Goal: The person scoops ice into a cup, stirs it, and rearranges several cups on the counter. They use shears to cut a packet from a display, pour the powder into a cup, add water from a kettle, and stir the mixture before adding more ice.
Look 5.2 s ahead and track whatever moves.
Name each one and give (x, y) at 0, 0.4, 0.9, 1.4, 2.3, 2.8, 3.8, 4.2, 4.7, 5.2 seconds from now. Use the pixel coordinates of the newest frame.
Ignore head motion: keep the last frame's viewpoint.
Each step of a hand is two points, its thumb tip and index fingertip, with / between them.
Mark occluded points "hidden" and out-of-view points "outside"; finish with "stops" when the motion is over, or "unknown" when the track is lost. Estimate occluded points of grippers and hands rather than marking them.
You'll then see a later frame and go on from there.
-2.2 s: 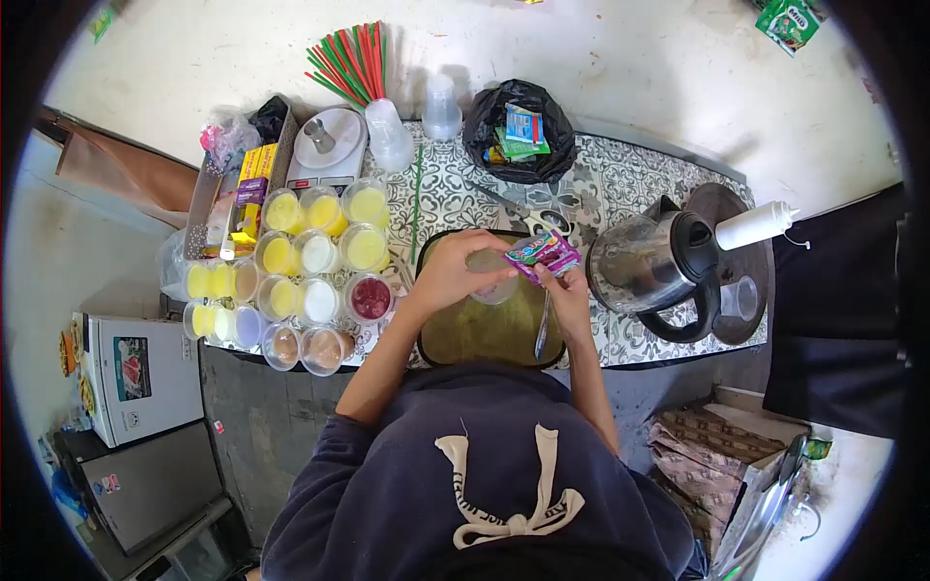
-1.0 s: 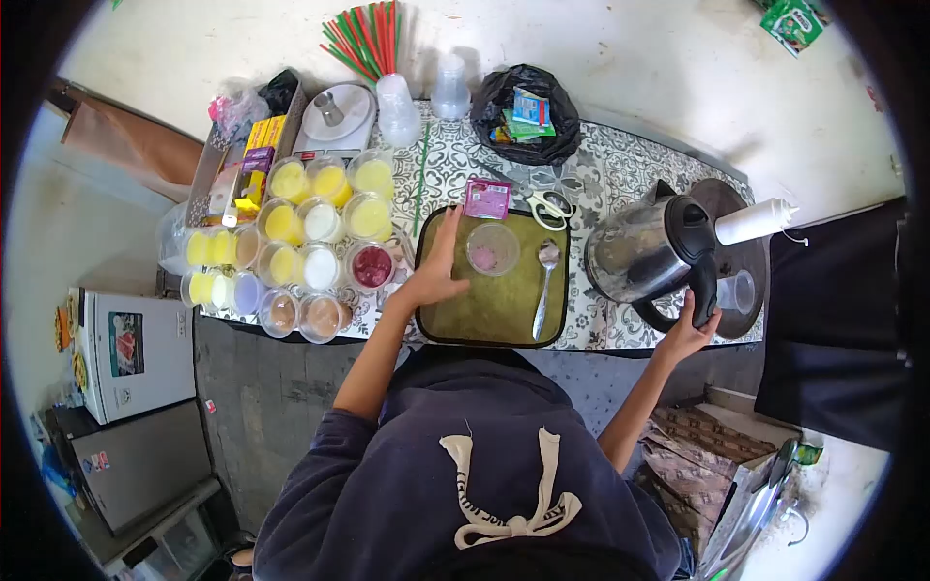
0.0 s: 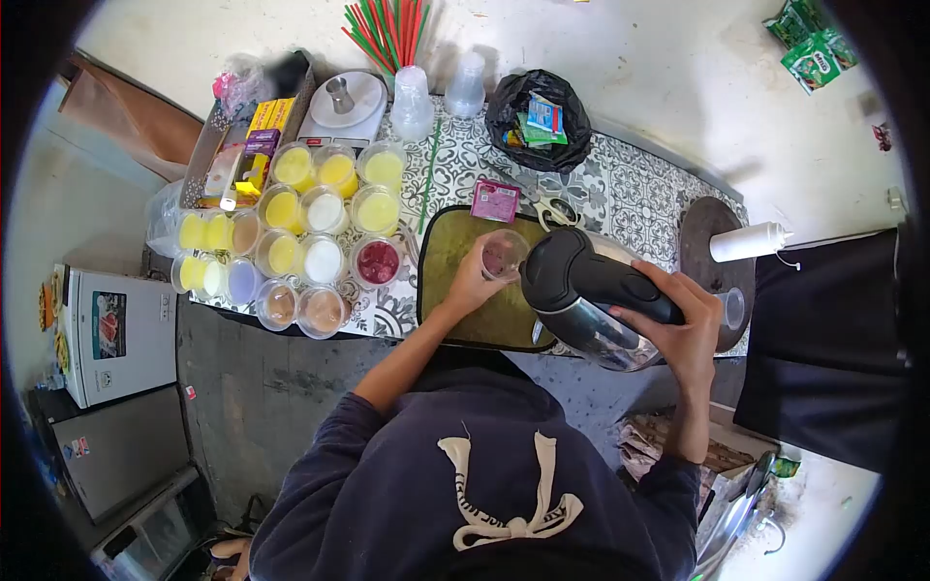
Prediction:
steel electric kettle: (593, 298) (592, 291) (596, 296) (593, 298) (643, 280) stops
metal spoon: (538, 331) (538, 331) (538, 331) (538, 331) (538, 331) (538, 331) (516, 266) stops
right hand: (622, 310)/(642, 262) (617, 299)/(635, 250) (616, 299)/(634, 253) (614, 300)/(634, 254) (681, 323)/(701, 319) (560, 319)/(552, 300) (523, 276)/(506, 258) (522, 286)/(510, 273) (525, 288)/(512, 281) (528, 285)/(514, 273)

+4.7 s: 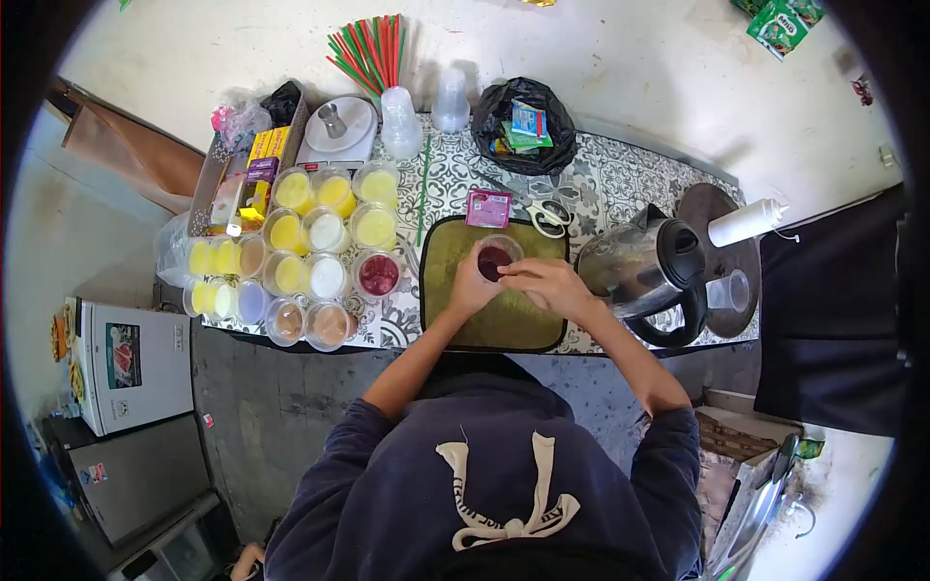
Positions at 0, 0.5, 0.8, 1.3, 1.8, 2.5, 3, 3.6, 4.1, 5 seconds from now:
clear plastic cup with purple drink mix: (497, 260) (497, 262) (498, 261) (489, 276) (432, 321) (263, 464) (211, 502) (179, 463) (131, 400) (98, 328)
metal spoon: (501, 270) (505, 266) (504, 267) (484, 283) (384, 363) (219, 515) (180, 543) (155, 495) (99, 409) (72, 334)
left hand: (510, 276)/(499, 248) (517, 277)/(500, 247) (513, 277)/(500, 248) (511, 294)/(500, 252) (471, 339)/(441, 285) (288, 457)/(237, 440) (227, 496)/(189, 486) (188, 457)/(163, 449) (139, 392)/(119, 385) (104, 332)/(94, 313)
right hand: (521, 287)/(506, 281) (523, 284)/(508, 273) (523, 288)/(507, 286) (504, 291)/(488, 286) (446, 346)/(421, 349) (259, 485)/(242, 499) (210, 518)/(197, 530) (180, 481)/(172, 489) (116, 400)/(109, 402) (85, 335)/(82, 336)

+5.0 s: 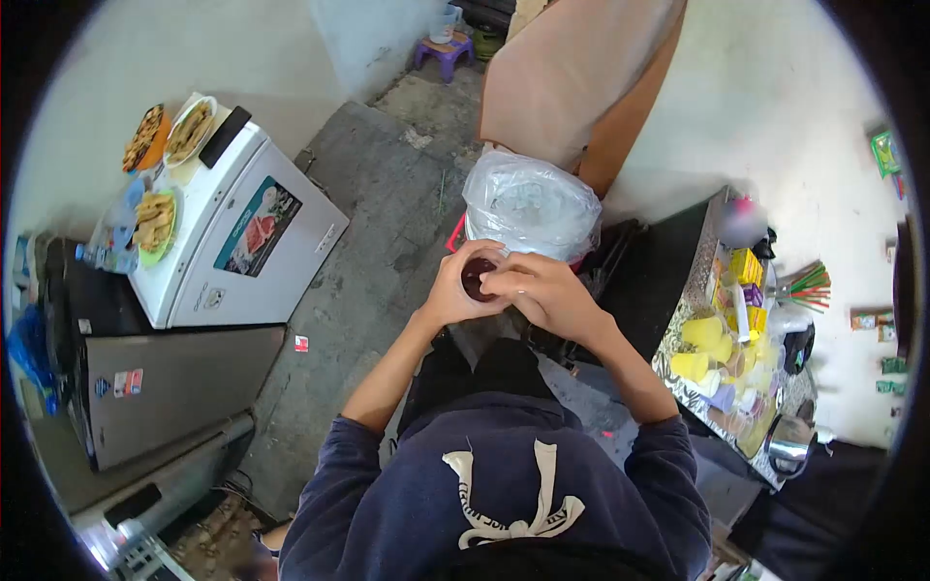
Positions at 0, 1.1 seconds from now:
clear plastic cup with purple drink mix: (482, 277) (501, 174)
metal spoon: (484, 280) (552, 193)
left hand: (510, 301)/(502, 248) (517, 187)/(506, 159)
right hand: (505, 299)/(488, 293) (574, 221)/(571, 214)

